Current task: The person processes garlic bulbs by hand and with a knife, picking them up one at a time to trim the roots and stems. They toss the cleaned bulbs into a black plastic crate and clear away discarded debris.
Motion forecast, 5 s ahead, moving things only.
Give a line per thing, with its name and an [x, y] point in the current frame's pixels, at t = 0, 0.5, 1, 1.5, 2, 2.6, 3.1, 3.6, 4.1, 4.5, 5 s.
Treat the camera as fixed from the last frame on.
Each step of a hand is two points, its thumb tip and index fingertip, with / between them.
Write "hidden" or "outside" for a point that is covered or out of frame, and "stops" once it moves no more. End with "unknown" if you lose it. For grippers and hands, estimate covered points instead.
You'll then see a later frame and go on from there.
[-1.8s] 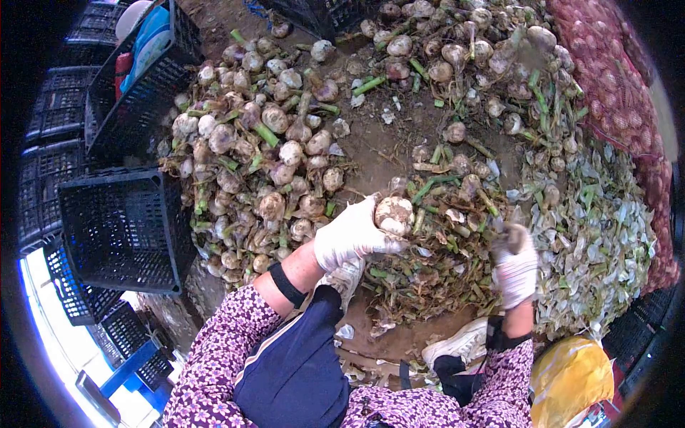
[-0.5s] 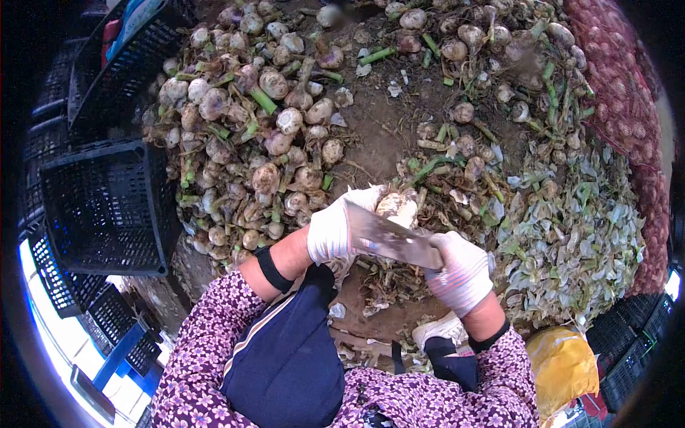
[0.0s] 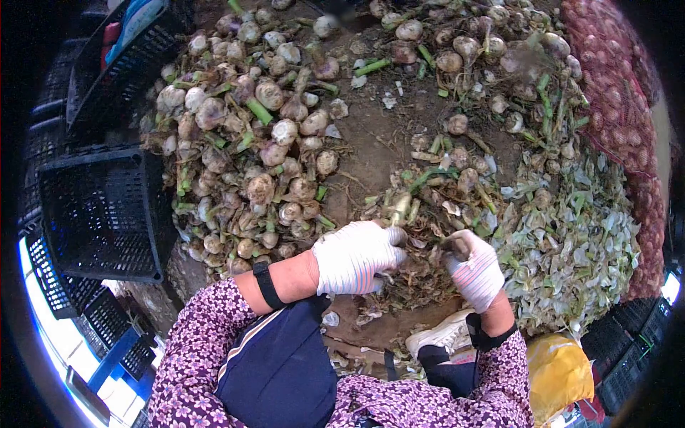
cleaver knife: [441, 238] [485, 218] [457, 186] [368, 227] [450, 208] [490, 187] [493, 184] [388, 228] [457, 204] [439, 231] [451, 124]
garlic bulb: [468, 180] [468, 180] [408, 195] [381, 209] [383, 234] hidden hidden hidden hidden hidden hidden
garlic bulb: hidden hidden hidden hidden hidden hidden [446, 183] [403, 204] [402, 246] [391, 208] hidden
left hand: [377, 280]/[398, 260] [256, 155]/[254, 128] [393, 215]/[401, 191] [380, 242]/[384, 206] [391, 266]/[401, 220] [222, 142]/[227, 113] [424, 223]/[425, 174] [406, 242]/[414, 202] [405, 276]/[410, 238] [388, 227]/[391, 222] [361, 184]/[374, 131]
right hand: [447, 253]/[448, 240] [471, 227]/[478, 215] [398, 230]/[408, 210] [411, 253]/[410, 237] [449, 239]/[451, 225] [471, 211]/[474, 205] [443, 205]/[455, 188] [434, 255]/[431, 231] [462, 233]/[464, 219] [440, 243]/[438, 233] [447, 167]/[458, 156]

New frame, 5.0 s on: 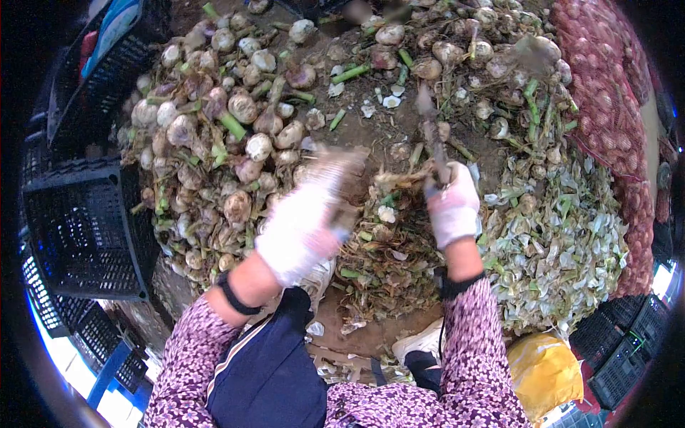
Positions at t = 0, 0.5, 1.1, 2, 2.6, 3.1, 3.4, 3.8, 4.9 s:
cleaver knife: [432, 134] [356, 239] [430, 205] [450, 120] [378, 227] [358, 240] [435, 213] [427, 247] [364, 240]
garlic bulb: [428, 173] [365, 213] [376, 267] [163, 139] [238, 136] stops
garlic bulb: [442, 131] [442, 131] [442, 131] [442, 131] [356, 199] [364, 216] [362, 247] [376, 243] hidden
left hand: [337, 206]/[349, 151] [353, 253]/[367, 204] [379, 295]/[381, 260] [201, 149]/[175, 112] [366, 230]/[362, 184] [366, 256]/[355, 221] [367, 270]/[371, 231] [373, 264]/[375, 259] [362, 205]/[391, 201]
right hand: [428, 179]/[440, 168] [398, 265]/[396, 243] [444, 235]/[444, 219] [454, 161]/[464, 149] [387, 249]/[388, 232] [400, 255]/[398, 243] [449, 244]/[450, 230] [427, 259]/[425, 246] [408, 256]/[407, 240]

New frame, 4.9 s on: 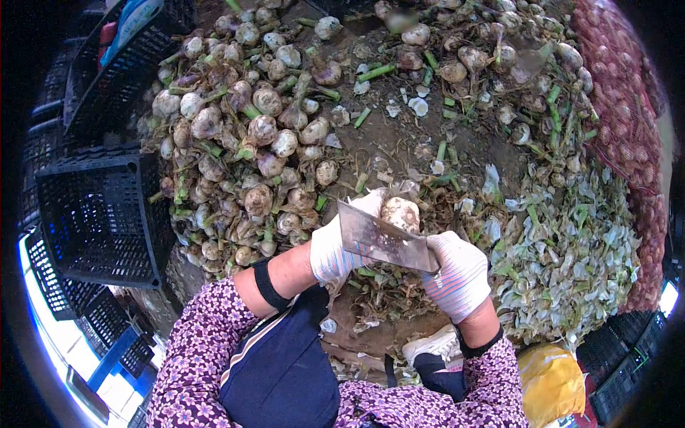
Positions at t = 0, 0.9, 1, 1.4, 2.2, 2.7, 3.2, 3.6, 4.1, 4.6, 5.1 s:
cleaver knife: [385, 240] [448, 224] [450, 241] [568, 153] [470, 204] [455, 231] [395, 241] [455, 220] [462, 235] [475, 179] [470, 203]
garlic bulb: [400, 215] [408, 235] [415, 237] hidden hidden hidden hidden hidden hidden hidden hidden
garlic bulb: hidden hidden hidden hidden [438, 172] [424, 194] [410, 217] [400, 243] [400, 265] [182, 116] hidden
garlic bulb: hidden hidden hidden hidden [475, 167] [454, 133] stops
left hand: [387, 204]/[415, 202] [393, 272]/[423, 250] [390, 274]/[419, 257] [195, 134]/[174, 101] [426, 201]/[427, 179] [432, 233]/[437, 190] [403, 235]/[423, 216] [402, 279]/[408, 246] [390, 290]/[406, 265] [220, 163]/[210, 118] [421, 241]/[424, 212]
right hand: [428, 258]/[428, 241] [445, 252]/[450, 242] [441, 255]/[445, 244] [544, 174]/[554, 173] [431, 235]/[443, 231] [467, 250]/[476, 240] [435, 261]/[438, 246] [466, 255]/[463, 235] [458, 259]/[459, 245] [461, 220]/[471, 211] [412, 240]/[424, 225]

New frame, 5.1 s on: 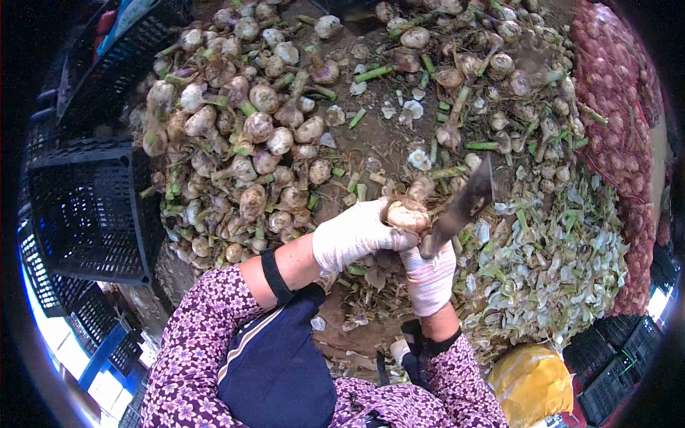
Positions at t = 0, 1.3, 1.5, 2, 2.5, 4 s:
cleaver knife: [462, 207] [418, 230] [435, 247] [463, 130] [403, 200] [433, 242]
garlic bulb: [407, 216] [395, 244] [378, 240] hidden hidden hidden
garlic bulb: [473, 162] [473, 162] [473, 162] [455, 160] [386, 212] [384, 242]
left hand: [414, 243]/[416, 214] [382, 279]/[390, 270] [365, 256]/[368, 241] [340, 193]/[331, 138] [377, 239]/[387, 195] [369, 272]/[393, 256]
right hand: [405, 241]/[417, 227] [430, 262]/[431, 249] [441, 256]/[441, 246] [454, 167]/[467, 162] [390, 226]/[398, 212] [426, 248]/[427, 239]

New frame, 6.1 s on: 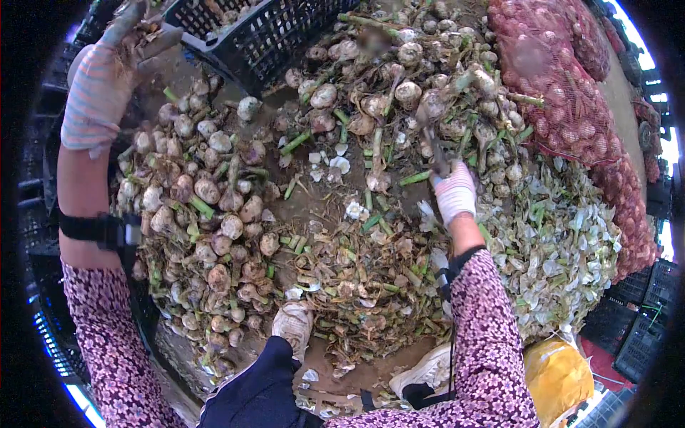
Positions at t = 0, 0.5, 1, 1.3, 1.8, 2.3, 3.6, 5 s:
cleaver knife: [435, 148] [374, 211] [427, 259] [355, 278] [357, 279] [419, 254] [403, 261] [311, 289]
garlic bulb: [378, 180] [378, 180] [378, 180] [378, 180] [378, 180] [378, 180] [378, 180] [339, 261]
garlic bulb: hidden hidden [390, 244] [372, 259] [371, 262] [361, 287] [346, 314] hidden
left hand: [144, 20]/[169, 10] [376, 254]/[380, 220] [383, 262]/[394, 227] [378, 285]/[387, 247] [375, 298]/[378, 258] [364, 317]/[364, 281] [349, 339]/[359, 303] [322, 301]/[320, 264]
right hand: [435, 175]/[447, 166] [369, 240]/[381, 227] [407, 277]/[416, 270] [391, 298]/[392, 285] [391, 306]/[390, 288] [431, 281]/[432, 267] [416, 294]/[418, 282] [348, 307]/[346, 291]

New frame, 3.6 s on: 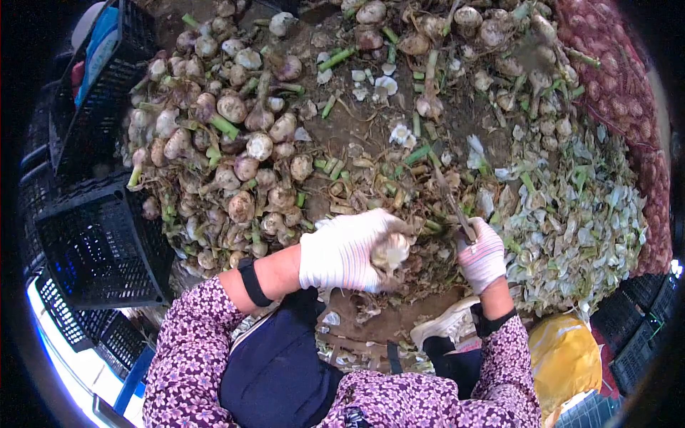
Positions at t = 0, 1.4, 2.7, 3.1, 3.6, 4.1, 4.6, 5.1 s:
cleaver knife: [449, 198] [351, 219] [482, 189] [511, 85] [421, 176] [360, 223] [362, 226] [413, 193]
garlic bulb: [429, 105] [376, 193] [201, 143] hidden hidden hidden hidden hidden
garlic bulb: hidden hidden hidden hidden [368, 198] [364, 198] [367, 203] [376, 217]
left hand: [391, 281]/[406, 239] [368, 233]/[366, 187] [223, 175]/[232, 129] [305, 179]/[306, 131] [374, 228]/[374, 174] [372, 237]/[378, 182] [371, 231]/[368, 203] [374, 248]/[391, 220]
right hand: [460, 236]/[463, 223] [394, 242]/[395, 223] [473, 198]/[478, 187] [493, 104]/[511, 100] [395, 219]/[407, 208] [408, 249]/[406, 229] [408, 242]/[407, 228] [426, 228]/[431, 220]

